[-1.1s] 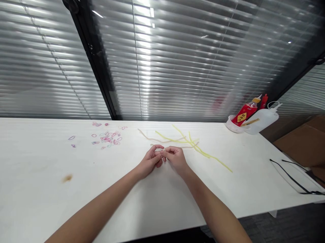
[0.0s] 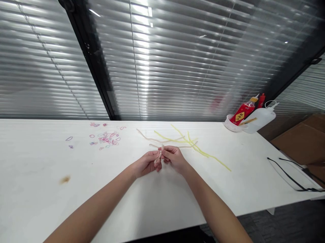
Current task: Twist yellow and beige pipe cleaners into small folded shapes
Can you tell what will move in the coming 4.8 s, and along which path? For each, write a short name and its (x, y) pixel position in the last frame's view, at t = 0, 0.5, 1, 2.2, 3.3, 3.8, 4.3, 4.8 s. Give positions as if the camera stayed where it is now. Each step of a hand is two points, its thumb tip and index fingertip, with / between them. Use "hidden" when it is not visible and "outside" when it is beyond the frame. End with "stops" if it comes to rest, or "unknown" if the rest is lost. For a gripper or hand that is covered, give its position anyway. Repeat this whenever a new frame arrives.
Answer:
folded beige pipe cleaner: (161, 153) (161, 156) (163, 154) (164, 156) (162, 150) (171, 175) (172, 168) (162, 156)
beige pipe cleaner: (174, 146) (174, 146) (174, 146) (174, 146) (187, 137) (205, 137) (192, 146) (192, 152)
left hand: (160, 153)/(162, 159) (161, 153)/(165, 162) (160, 154)/(163, 165) (162, 154)/(165, 162) (161, 155)/(165, 153) (165, 165)/(167, 157) (166, 173)/(169, 171) (161, 154)/(162, 160)
right hand: (162, 151)/(159, 151) (163, 151)/(167, 157) (162, 153)/(162, 155) (163, 149)/(164, 157) (189, 137)/(188, 134) (192, 136)/(190, 135) (185, 138)/(184, 137) (183, 137)/(177, 135)

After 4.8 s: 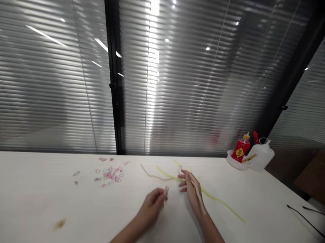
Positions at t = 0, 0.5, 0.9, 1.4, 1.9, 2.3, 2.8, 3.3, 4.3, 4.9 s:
folded beige pipe cleaner: (166, 193) (164, 191) (164, 191) (165, 194) (162, 205) (161, 202) (165, 190) (165, 191) (162, 191) (162, 192)
beige pipe cleaner: (194, 188) (179, 188) (179, 187) (176, 191) (179, 192) (180, 190) (179, 190) (177, 193) (175, 196) (173, 197)
left hand: (166, 191)/(166, 199) (164, 187)/(167, 188) (165, 189)/(168, 190) (168, 195)/(168, 203) (167, 196)/(168, 202) (165, 197)/(167, 200) (166, 194)/(164, 198) (166, 192)/(167, 201) (164, 192)/(162, 204) (164, 192)/(165, 202)
right hand: (186, 171)/(181, 170) (169, 186)/(167, 183) (168, 189)/(167, 189) (167, 192)/(166, 191) (167, 190)/(169, 192) (169, 195)/(170, 192) (169, 192)/(170, 191) (167, 189)/(169, 191) (164, 189)/(163, 193) (164, 189)/(163, 194)

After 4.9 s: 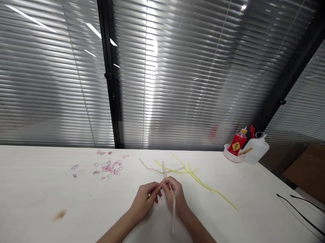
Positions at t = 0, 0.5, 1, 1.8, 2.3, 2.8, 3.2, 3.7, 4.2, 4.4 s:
folded beige pipe cleaner: (160, 186) (163, 190) hidden hidden (146, 180) stops
beige pipe cleaner: (172, 191) (181, 189) (186, 171) (180, 173) (172, 165) (167, 152) (166, 153) (169, 157) stops
left hand: (162, 186)/(163, 195) (165, 193)/(167, 201) (152, 181)/(148, 167) (147, 170)/(146, 170) (140, 166)/(139, 165) (149, 173)/(148, 170) (159, 182)/(158, 179) (159, 183)/(160, 181) (161, 184)/(163, 184) (162, 188)/(164, 182)
right hand: (162, 183)/(161, 187) (167, 186)/(167, 183) (183, 172)/(181, 164) (181, 175)/(175, 166) (195, 168)/(190, 160) (185, 172)/(185, 168) (169, 179)/(169, 176) (163, 186)/(164, 180) stops

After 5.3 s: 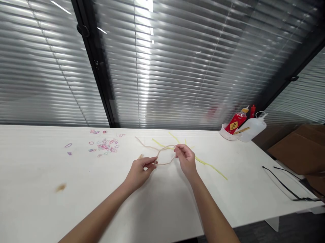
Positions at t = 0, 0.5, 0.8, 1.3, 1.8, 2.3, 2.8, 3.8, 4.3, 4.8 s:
beige pipe cleaner: (175, 147) (173, 149) (171, 154) (174, 164) (171, 159) (173, 165) (171, 165) (164, 162) (158, 160) (166, 155)
left hand: (155, 166)/(158, 159) (153, 166)/(161, 161) (155, 169)/(165, 168) (161, 179)/(168, 175) (162, 174)/(165, 166) (163, 179)/(168, 173) (162, 175)/(167, 169) (161, 169)/(162, 176) (159, 164)/(160, 171) (158, 163)/(159, 169)
right hand: (176, 148)/(175, 148) (175, 149)/(175, 152) (177, 148)/(174, 150) (181, 146)/(178, 146) (174, 153)/(173, 145) (181, 153)/(177, 153) (179, 150)/(177, 153) (163, 161)/(162, 157) (159, 163)/(157, 162) (168, 152)/(167, 152)

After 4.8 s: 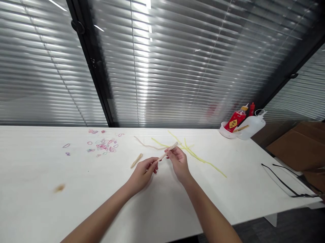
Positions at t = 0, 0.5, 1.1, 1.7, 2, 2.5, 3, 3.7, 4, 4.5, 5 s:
beige pipe cleaner: (166, 154) (165, 150) (168, 151) (167, 154) (166, 151) (167, 152) (163, 156) (159, 157) (156, 156) (156, 159) (153, 161)
left hand: (157, 163)/(159, 168) (157, 160)/(160, 162) (158, 160)/(160, 164) (155, 157)/(156, 157) (155, 157)/(156, 159) (155, 157)/(156, 159) (152, 156)/(153, 155) (152, 156)/(153, 157) (152, 157)/(152, 157) (151, 157)/(152, 157) (149, 158)/(151, 159)
right hand: (168, 152)/(166, 151) (165, 153)/(163, 150) (169, 152)/(168, 153) (170, 153)/(166, 154) (170, 152)/(164, 149) (172, 151)/(167, 151) (168, 153)/(168, 157) (163, 156)/(166, 159) (163, 155)/(158, 155) (160, 162)/(157, 160) (158, 167)/(156, 169)

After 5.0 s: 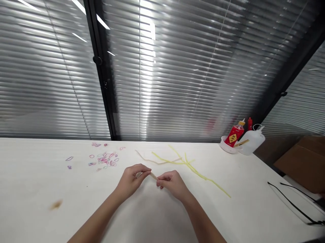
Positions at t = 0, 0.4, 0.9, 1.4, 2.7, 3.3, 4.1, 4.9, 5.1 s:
beige pipe cleaner: (154, 176) (154, 177) (169, 158) (149, 175) hidden hidden hidden hidden hidden
yellow pipe cleaner: (177, 163) (177, 163) (177, 163) (177, 163) (177, 163) (177, 163) (193, 151) (180, 150) (175, 153)
left hand: (150, 172)/(151, 174) (149, 172)/(150, 176) (141, 174)/(139, 182) (143, 167)/(146, 169) (111, 150)/(104, 137) (151, 167)/(150, 164) (149, 165)/(148, 161) (146, 162)/(138, 149) (147, 163)/(147, 154)
right hand: (158, 183)/(156, 185) (160, 182)/(159, 183) (171, 163)/(171, 162) (150, 179)/(148, 179) (159, 177)/(156, 173) (181, 163)/(180, 158) (194, 156)/(193, 156) (187, 156)/(186, 157) (185, 158)/(184, 159)

